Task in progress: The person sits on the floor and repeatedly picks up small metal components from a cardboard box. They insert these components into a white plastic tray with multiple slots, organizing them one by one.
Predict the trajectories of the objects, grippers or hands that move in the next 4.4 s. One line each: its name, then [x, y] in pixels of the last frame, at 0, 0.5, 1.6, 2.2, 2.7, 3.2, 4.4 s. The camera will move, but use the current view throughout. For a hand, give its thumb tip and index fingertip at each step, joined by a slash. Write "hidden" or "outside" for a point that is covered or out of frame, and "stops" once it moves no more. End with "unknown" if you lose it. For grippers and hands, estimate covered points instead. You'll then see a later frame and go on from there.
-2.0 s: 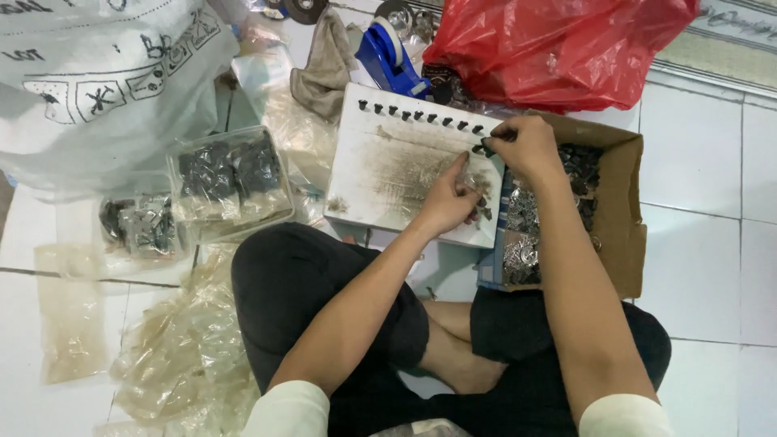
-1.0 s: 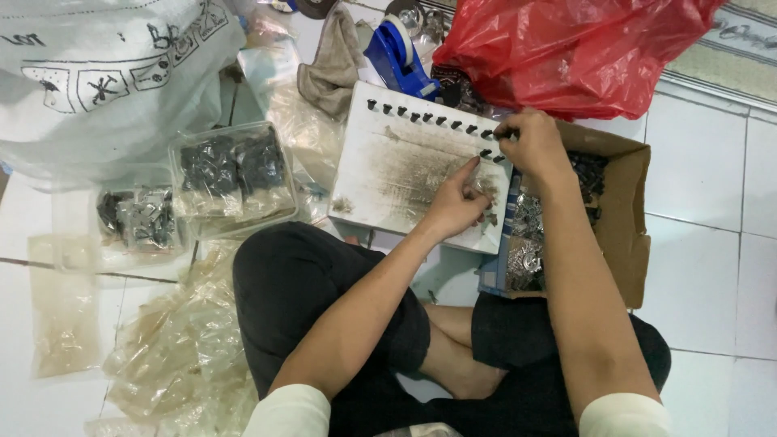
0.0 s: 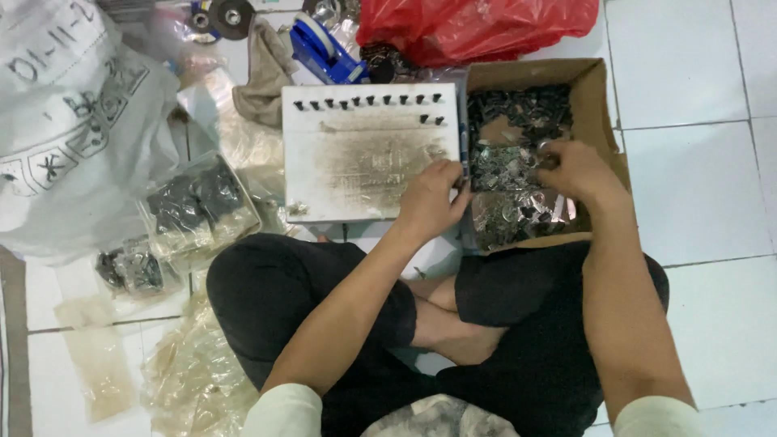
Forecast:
small black clip: hidden hidden hidden [496, 153] [454, 157] [450, 170] [429, 125]
left hand: [467, 187]/[461, 188] [505, 144]/[510, 138] [508, 139]/[500, 146] [494, 157]/[493, 147] [447, 163]/[453, 155] [445, 170]/[449, 158] [425, 166]/[415, 137]
right hand: [535, 182]/[537, 165] [535, 171]/[531, 164] [538, 138]/[537, 131] [544, 130]/[547, 116] [463, 157]/[467, 147] [458, 173]/[459, 148] [441, 130]/[437, 124]

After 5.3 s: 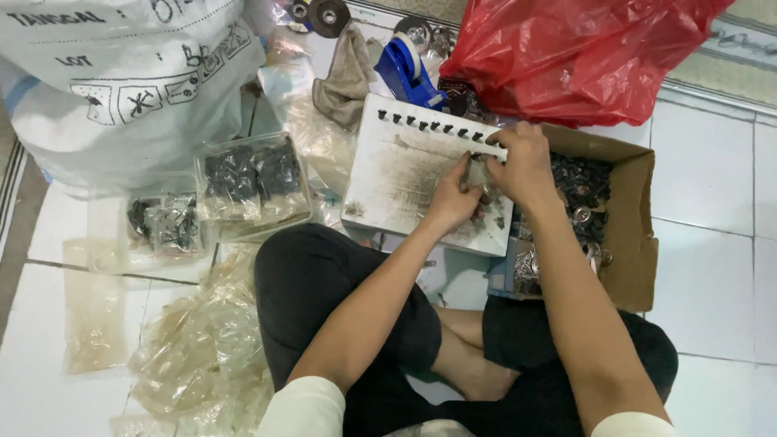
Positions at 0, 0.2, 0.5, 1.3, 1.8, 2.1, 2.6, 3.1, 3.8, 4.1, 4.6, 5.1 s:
small black clip: hidden hidden hidden hidden hidden hidden hidden [494, 208] [509, 213] [503, 214] [486, 174] [470, 165]
left hand: [479, 188]/[470, 158] [484, 186]/[477, 188] [513, 190]/[500, 207] [559, 193]/[569, 188] [567, 194]/[556, 189] [566, 194]/[558, 189] [557, 209]/[553, 207] [491, 205]/[493, 202] [502, 214]/[503, 206] [497, 213]/[498, 206] [473, 189]/[463, 166] [473, 203]/[461, 168]
right hand: [491, 160]/[492, 147] [537, 163]/[544, 151] [591, 226]/[594, 219] [565, 230]/[560, 228] [575, 203]/[574, 197] [577, 202]/[575, 195] [579, 206]/[577, 200] [553, 198]/[561, 185] [516, 214]/[518, 209] [507, 215]/[512, 213] [492, 179]/[494, 169] [477, 169]/[480, 165]

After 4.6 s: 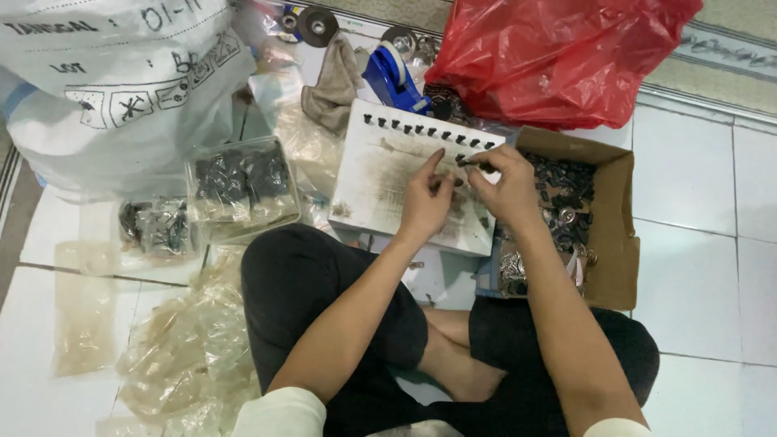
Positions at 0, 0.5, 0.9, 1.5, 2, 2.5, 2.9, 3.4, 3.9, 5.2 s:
small black clip: [464, 163] [451, 157] [450, 157] [476, 174] stops
left hand: [451, 177]/[443, 156] [453, 191]/[442, 160] [454, 193]/[444, 163] [495, 204]/[473, 222] [546, 230]/[552, 220] [550, 213]/[551, 211] [558, 213]/[556, 210] [545, 211]/[539, 206] [578, 218]/[582, 209] [506, 244]/[512, 238]
right hand: [470, 167]/[471, 158] [459, 161]/[460, 157] [458, 164]/[458, 158] [582, 175]/[585, 160] [566, 247]/[558, 236] [572, 235]/[567, 229] [569, 216]/[568, 211] [574, 209]/[570, 205] [588, 205]/[591, 199] [517, 248]/[516, 242]

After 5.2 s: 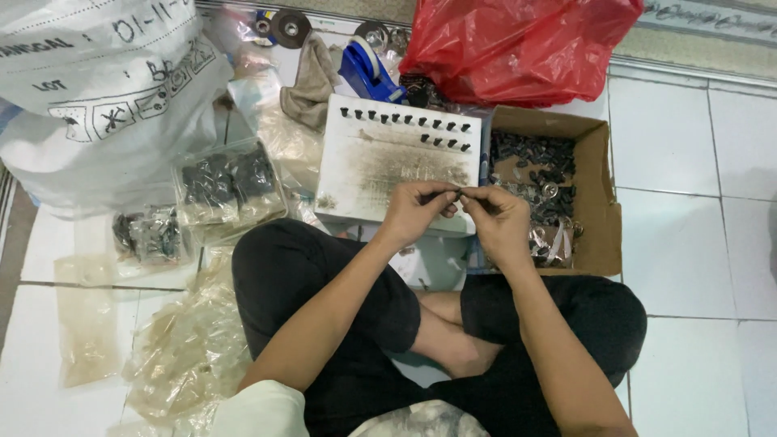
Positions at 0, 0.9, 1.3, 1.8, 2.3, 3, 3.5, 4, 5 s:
small black clip: [458, 193] [424, 144] [418, 147] [418, 147] [430, 154] stops
left hand: [454, 194]/[460, 188] [417, 173]/[406, 146] [423, 181]/[409, 150] [425, 179]/[413, 151] [471, 190]/[461, 210] [517, 218]/[518, 207] [523, 177]/[526, 166] [543, 187]/[539, 184] [534, 199]/[530, 201]
right hand: [463, 196]/[462, 190] [433, 144]/[430, 135] [432, 149]/[429, 142] [428, 152]/[425, 143] [551, 131]/[552, 124] [548, 219]/[547, 211] [554, 221]/[551, 216] [569, 198]/[571, 188] [554, 198]/[552, 194]

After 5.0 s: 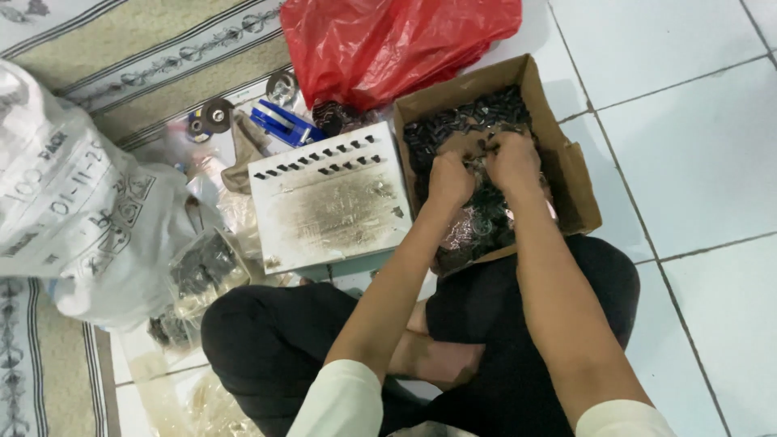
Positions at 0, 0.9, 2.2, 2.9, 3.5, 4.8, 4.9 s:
small black clip: hidden [337, 242] [305, 215] [305, 202] [298, 205] stops
left hand: [470, 164]/[468, 167] [347, 233]/[355, 227] [301, 236]/[297, 214] [319, 236]/[303, 207] [322, 230]/[302, 206] [445, 217]/[444, 211] [453, 197]/[453, 195]
right hand: [491, 154]/[490, 150] [355, 233]/[353, 229] [329, 208]/[327, 199] [331, 196]/[324, 193] [371, 166]/[369, 154] [495, 221]/[498, 209] [490, 217]/[492, 205]

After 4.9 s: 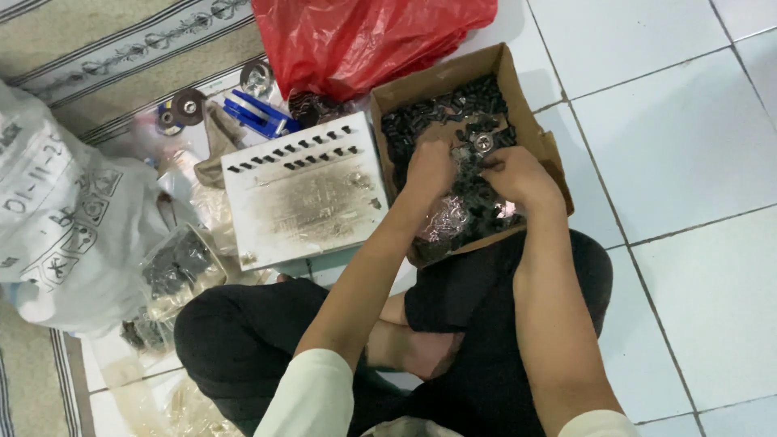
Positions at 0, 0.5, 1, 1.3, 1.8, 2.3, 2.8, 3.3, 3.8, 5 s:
small black clip: hidden hidden hidden hidden hidden hidden [413, 168] [364, 195] [367, 199] [315, 174]
left hand: [447, 159]/[446, 158] [460, 151]/[464, 139] [475, 134]/[478, 127] [483, 139]/[485, 130] [482, 135]/[475, 140] [467, 159]/[466, 156] [415, 171]/[415, 163] [360, 199]/[361, 189] [365, 204]/[366, 194] [312, 214]/[296, 191]
right hand: [482, 173]/[484, 165] [481, 162]/[491, 156] [502, 142]/[505, 138] [495, 133]/[496, 128] [495, 127]/[491, 123] [499, 130]/[499, 126] [495, 116]/[500, 110] [384, 181]/[386, 171] [368, 193]/[372, 188] [319, 172]/[315, 170]

